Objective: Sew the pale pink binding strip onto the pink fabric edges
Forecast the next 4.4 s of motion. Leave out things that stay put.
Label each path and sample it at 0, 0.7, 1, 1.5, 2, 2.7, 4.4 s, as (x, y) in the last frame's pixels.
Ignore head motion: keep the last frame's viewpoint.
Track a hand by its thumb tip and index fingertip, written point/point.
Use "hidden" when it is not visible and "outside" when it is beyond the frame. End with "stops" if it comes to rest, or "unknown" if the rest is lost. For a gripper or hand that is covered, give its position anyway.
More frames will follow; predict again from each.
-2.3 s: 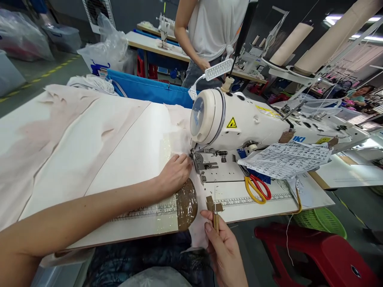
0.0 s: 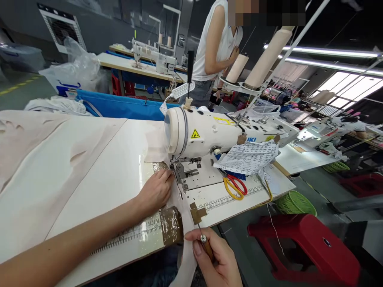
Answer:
wooden-handled awl: (203, 240) (189, 201) (180, 186) (179, 184) (179, 182) (180, 180) (207, 238)
pale pink fabric piece: (182, 211) (173, 195) (170, 192) (171, 190) (172, 191) (174, 188) (185, 214)
pale pink binding strip: (187, 211) (187, 226) (180, 227) (180, 223) (179, 224) (181, 223) (190, 214)
left hand: (170, 184)/(175, 178) (172, 172)/(170, 176) (171, 172)/(170, 176) (171, 171)/(171, 175) (172, 171)/(171, 173) (167, 171)/(167, 174) (168, 184)/(175, 176)
right hand: (195, 240)/(186, 239) (191, 207)/(186, 201) (184, 194)/(181, 186) (183, 193)/(178, 184) (183, 192)/(178, 183) (183, 190)/(179, 184) (199, 243)/(192, 236)

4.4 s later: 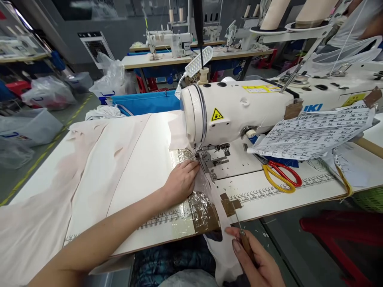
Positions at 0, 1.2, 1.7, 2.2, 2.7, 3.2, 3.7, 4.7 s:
wooden-handled awl: (243, 235) (221, 197) (215, 185) (213, 182) (198, 202) (211, 183) (208, 177) (207, 174)
pale pink fabric piece: (214, 206) (211, 202) (207, 203) (204, 205) (193, 205) (200, 197) (199, 196) (198, 194)
pale pink binding strip: (220, 207) (213, 185) (208, 178) (206, 176) (214, 186) stops
left hand: (194, 175)/(201, 166) (192, 169)/(200, 165) (192, 169)/(199, 165) (194, 172)/(198, 167) (196, 169)/(197, 167) (195, 161)/(196, 165) (194, 161)/(196, 164) (195, 160)/(192, 164)
right hand: (233, 240)/(225, 229) (221, 203)/(211, 198) (215, 191)/(207, 189) (212, 188)/(206, 186) (200, 208)/(189, 197) (214, 187)/(211, 179) (211, 181)/(207, 175) (210, 180)/(207, 173)

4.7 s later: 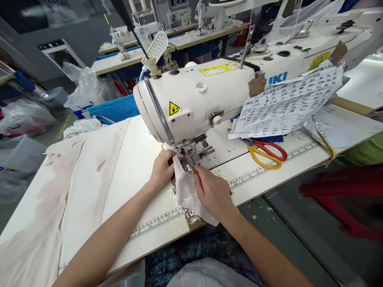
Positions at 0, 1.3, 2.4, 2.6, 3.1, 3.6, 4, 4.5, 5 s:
wooden-handled awl: (193, 169) (213, 207) (202, 196) (199, 193) (193, 187) (192, 190) (212, 189) stops
pale pink fabric piece: (187, 191) (199, 202) (197, 201) (195, 198) (189, 191) (189, 183) (184, 173) (171, 158) (168, 152)
pale pink binding strip: (198, 181) (198, 181) (198, 181) (198, 181) (198, 181) (198, 181) (208, 202) stops
left hand: (179, 157)/(177, 162) (186, 176)/(192, 163) (190, 184)/(192, 170) (189, 182)/(191, 168) (183, 173)/(185, 161) (189, 179)/(190, 167) (189, 180)/(191, 168) stops
right hand: (196, 174)/(193, 168) (222, 213)/(212, 206) (212, 200)/(205, 194) (209, 197)/(202, 192) (200, 189)/(196, 185) (201, 194)/(196, 191) (216, 194)/(213, 189) (219, 194)/(215, 188) (219, 195)/(214, 189)

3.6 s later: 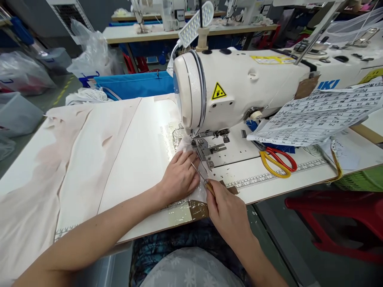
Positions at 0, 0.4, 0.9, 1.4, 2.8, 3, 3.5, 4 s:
wooden-handled awl: (206, 183) (225, 185) (227, 185) (227, 185) hidden hidden (231, 164) (260, 169)
pale pink fabric piece: (197, 175) (194, 165) (183, 147) (181, 140) (176, 132) (175, 131) hidden hidden
pale pink binding strip: (209, 174) (217, 197) (217, 197) (217, 197) (203, 165) (204, 164) (209, 190) (209, 190)
left hand: (198, 171)/(201, 160) (198, 172)/(201, 161) (199, 174)/(201, 162) (200, 174)/(201, 161) (193, 165)/(197, 157) (192, 162)/(195, 153) (194, 161)/(203, 154) (221, 191)/(261, 195)
right hand: (212, 188)/(205, 184) (226, 191)/(222, 185) (229, 191)/(223, 185) (229, 192)/(223, 186) (199, 175)/(197, 169) (199, 173)/(196, 166) (220, 176)/(217, 167) (257, 213)/(250, 203)

